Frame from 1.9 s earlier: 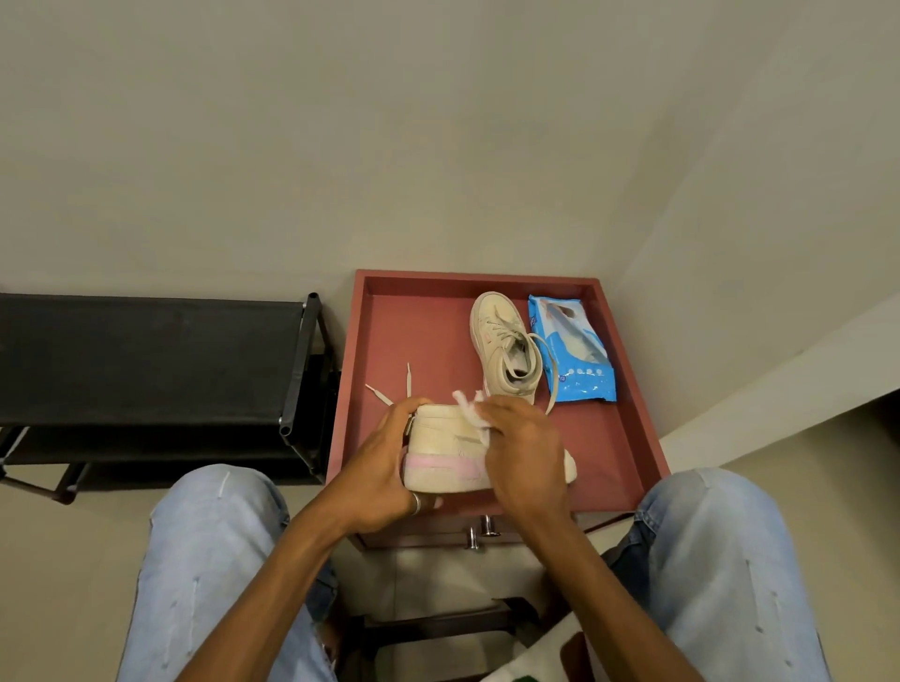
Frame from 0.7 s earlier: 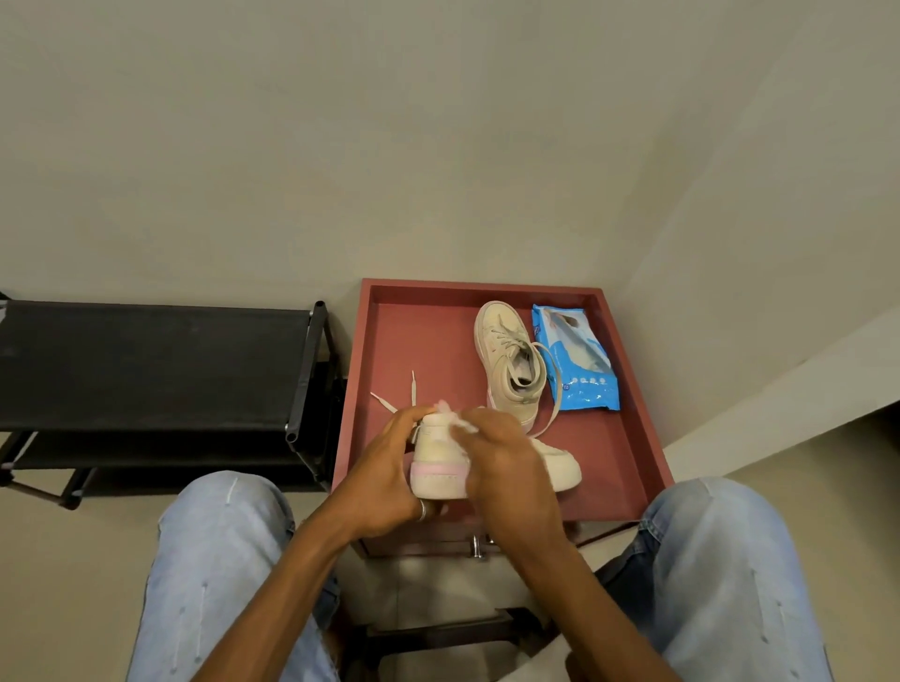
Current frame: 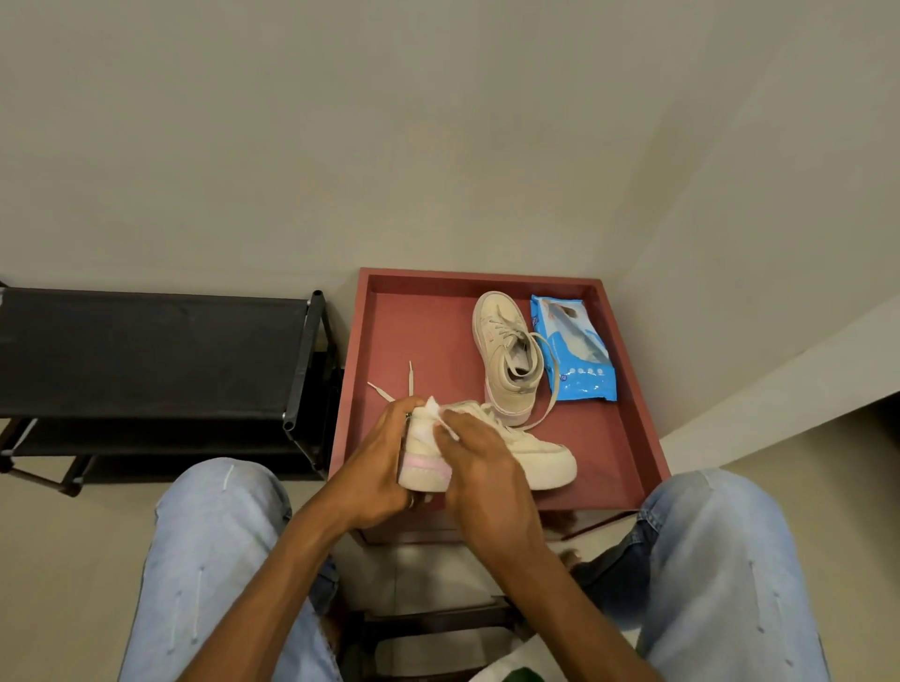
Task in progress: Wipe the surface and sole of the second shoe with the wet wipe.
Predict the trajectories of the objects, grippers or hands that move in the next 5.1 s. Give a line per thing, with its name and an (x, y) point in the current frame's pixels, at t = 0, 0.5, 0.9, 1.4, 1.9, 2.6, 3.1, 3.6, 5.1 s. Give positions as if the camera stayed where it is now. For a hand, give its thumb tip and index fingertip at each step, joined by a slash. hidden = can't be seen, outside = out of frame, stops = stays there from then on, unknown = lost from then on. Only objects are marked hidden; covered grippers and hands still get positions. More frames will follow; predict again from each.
cream sneaker with pink heel stripe: (503, 447) (475, 457) (472, 460) (472, 461) (473, 457) (492, 445) (461, 441) (474, 448) (475, 450)
white wet wipe: (432, 416) (480, 423) (471, 423) (472, 430) (486, 432) (432, 438) (469, 442) (506, 435) (518, 426)
right hand: (455, 458)/(442, 426) (508, 475)/(480, 432) (493, 475)/(466, 442) (499, 453)/(473, 422) (513, 457)/(493, 424) (440, 474)/(431, 446) (477, 472)/(461, 440) (520, 461)/(505, 440) (537, 452)/(519, 423)

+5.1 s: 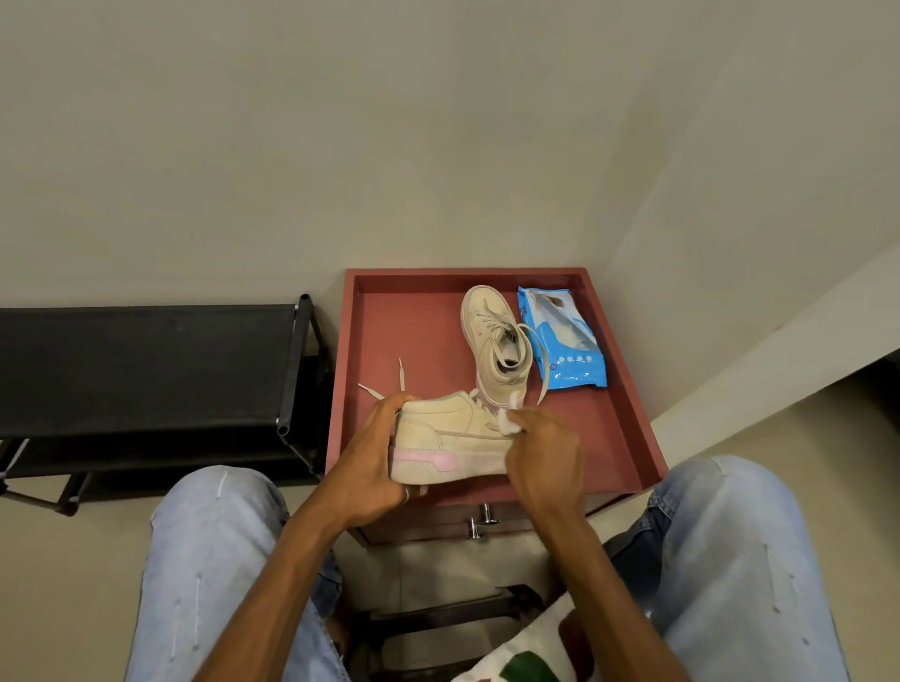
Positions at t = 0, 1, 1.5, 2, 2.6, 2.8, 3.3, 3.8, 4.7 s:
cream sneaker with pink heel stripe: (467, 442) (475, 431) (472, 428) (469, 428) (470, 429) (475, 434) (465, 437) (460, 437) (453, 454)
white wet wipe: (509, 416) (406, 457) (434, 453) (461, 454) (471, 450) (431, 456) (499, 423) (516, 433) (496, 438)
left hand: (423, 491)/(428, 403) (423, 467)/(419, 386) (417, 478)/(419, 390) (415, 487)/(419, 391) (443, 485)/(412, 390) (435, 476)/(415, 395) (432, 488)/(412, 396) (423, 487)/(403, 395) (379, 492)/(414, 428)
right hand: (529, 441)/(510, 414) (422, 489)/(410, 454) (449, 481)/(439, 456) (475, 473)/(465, 450) (482, 470)/(473, 450) (434, 484)/(424, 469) (504, 453)/(495, 442) (528, 449)/(517, 437) (508, 468)/(490, 452)

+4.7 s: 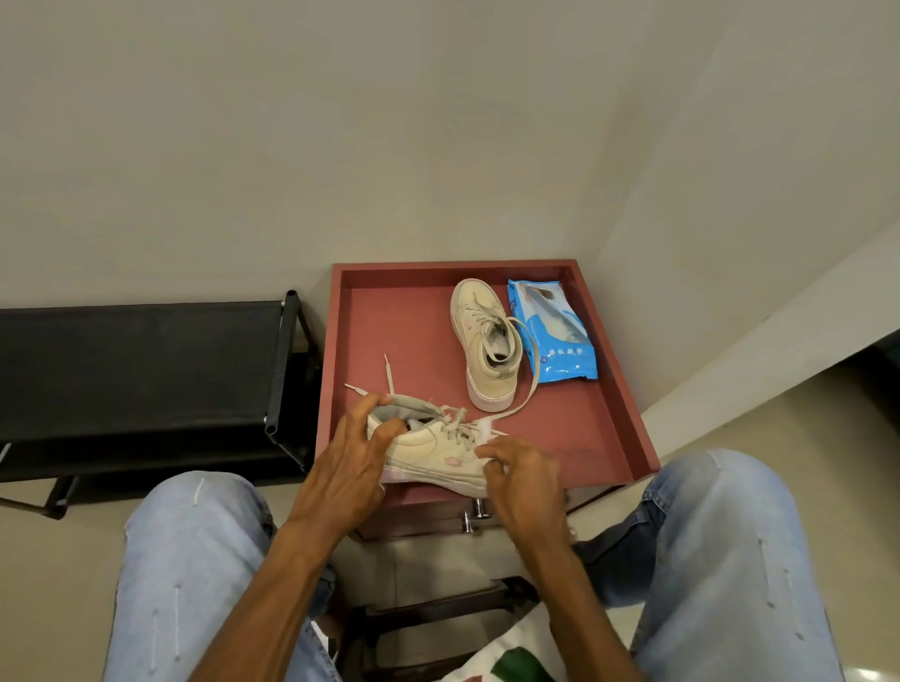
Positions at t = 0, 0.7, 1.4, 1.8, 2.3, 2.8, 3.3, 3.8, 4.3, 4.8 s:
cream sneaker with pink heel stripe: (443, 450) (442, 450) (450, 448) (467, 445) (489, 447) (463, 435) (447, 434) (446, 432) (445, 423) (445, 422)
white wet wipe: (487, 433) (479, 426) (501, 427) (374, 400) (398, 387) (376, 397) (506, 410) (505, 433) (540, 424) (544, 420)
left hand: (369, 490)/(403, 425) (379, 491)/(405, 426) (408, 473)/(386, 378) (417, 440)/(381, 368) (414, 458)/(365, 368) (414, 440)/(379, 363) (424, 476)/(392, 374) (419, 474)/(385, 379) (418, 465)/(375, 375) (418, 467)/(377, 377)
right hand: (499, 463)/(480, 447) (495, 453)/(474, 442) (510, 446)/(494, 435) (377, 431)/(364, 405) (416, 425)/(407, 393) (372, 437)/(361, 409) (522, 454)/(508, 424) (514, 478)/(507, 446) (532, 450)/(527, 438) (544, 438)/(532, 428)

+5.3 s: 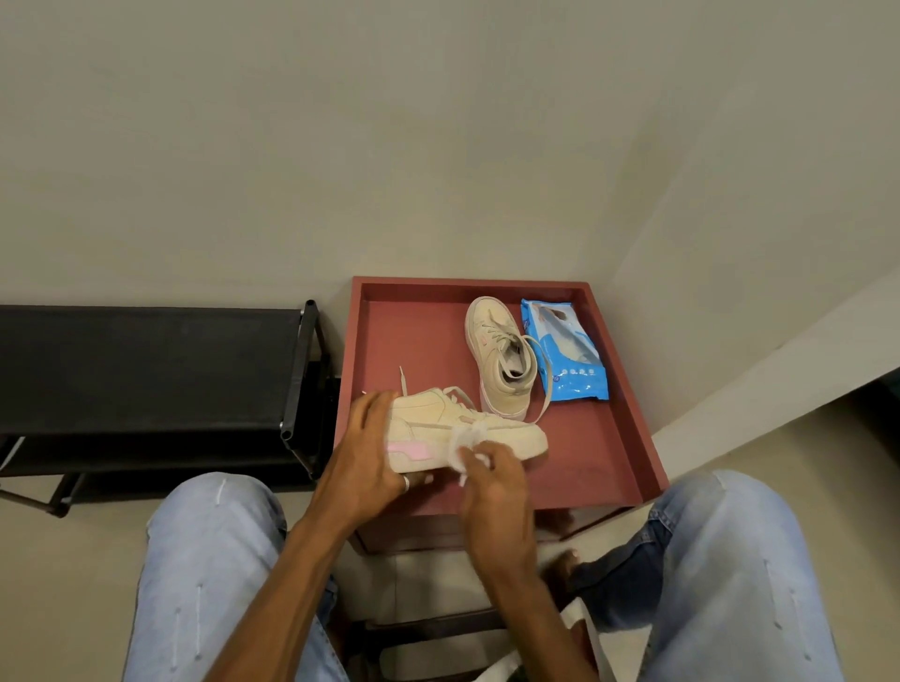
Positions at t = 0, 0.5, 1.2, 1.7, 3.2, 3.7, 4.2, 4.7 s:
cream sneaker with pink heel stripe: (453, 429) (452, 431) (504, 436) (489, 429) (467, 428) (457, 435) (484, 439) (459, 443)
white wet wipe: (465, 449) (486, 418) (409, 394) (404, 417) (445, 429) (528, 428) (393, 410) (538, 424)
left hand: (429, 475)/(394, 390) (432, 481)/(402, 382) (427, 472)/(411, 377) (429, 461)/(404, 373) (412, 474)/(414, 384) (418, 476)/(411, 390) (401, 462)/(412, 395) (414, 472)/(413, 395)
right hand: (464, 481)/(454, 453) (481, 449)/(472, 432) (431, 426)/(416, 397) (423, 459)/(410, 435) (452, 472)/(430, 452) (541, 458)/(534, 449) (416, 436)/(403, 419) (555, 447)/(540, 436)

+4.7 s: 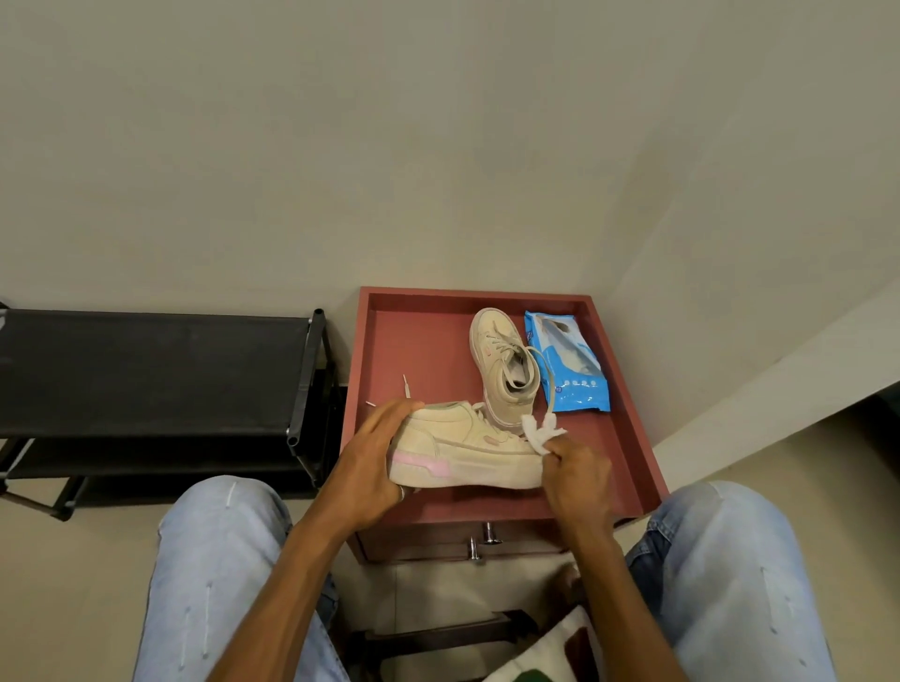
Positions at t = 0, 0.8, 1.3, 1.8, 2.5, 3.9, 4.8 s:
cream sneaker with pink heel stripe: (464, 450) (461, 442) (457, 401) (566, 381) (556, 361) (532, 388) (480, 391)
white wet wipe: (541, 433) (534, 416) (497, 410) (578, 362) hidden hidden (529, 430)
left hand: (420, 478)/(420, 403) (442, 496)/(418, 401) (477, 451)/(443, 348) (570, 418)/(585, 325) (496, 379)/(438, 310) (447, 364)/(433, 323) (419, 445)/(412, 417)
right hand: (558, 456)/(544, 445) (549, 436)/(537, 435) (504, 437)/(489, 436) (527, 442)/(511, 419) (561, 404)/(574, 359) (584, 399)/(561, 360) (575, 379)/(514, 371)

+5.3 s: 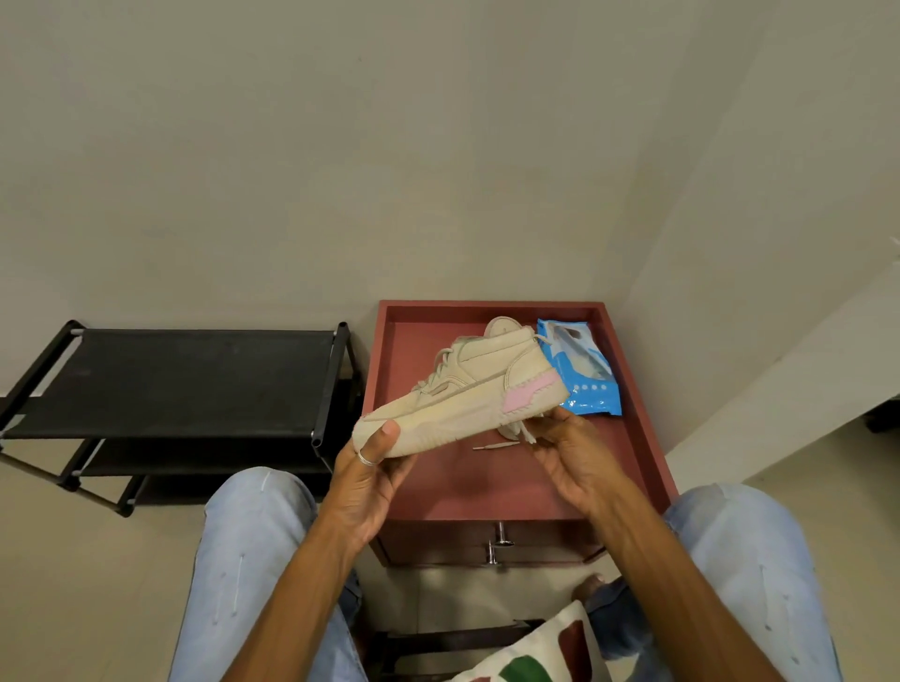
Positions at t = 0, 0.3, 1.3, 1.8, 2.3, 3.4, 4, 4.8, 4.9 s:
cream sneaker with pink heel stripe: (464, 394) (447, 419) (496, 433) (446, 440) (434, 434) (479, 433) (471, 436) (453, 441) (448, 432)
white wet wipe: (520, 430) (594, 385) (428, 431) (444, 435) (438, 422) (396, 436) (388, 445) (466, 432) (451, 466)
left hand: (402, 430)/(402, 411) (416, 442)/(378, 408) (446, 487)/(412, 418) (447, 481)/(415, 416) (441, 473)/(402, 405) (421, 469)/(402, 404) (413, 455)/(408, 417) (440, 480)/(405, 415) (439, 485)/(406, 418)
right hand: (520, 429)/(516, 404) (585, 399)/(588, 386) (458, 451)/(444, 441) (461, 445)/(448, 442) (437, 422)/(440, 405) (410, 433)/(393, 421) (407, 471)/(390, 464) (476, 444)/(463, 434) (448, 452)/(433, 443)

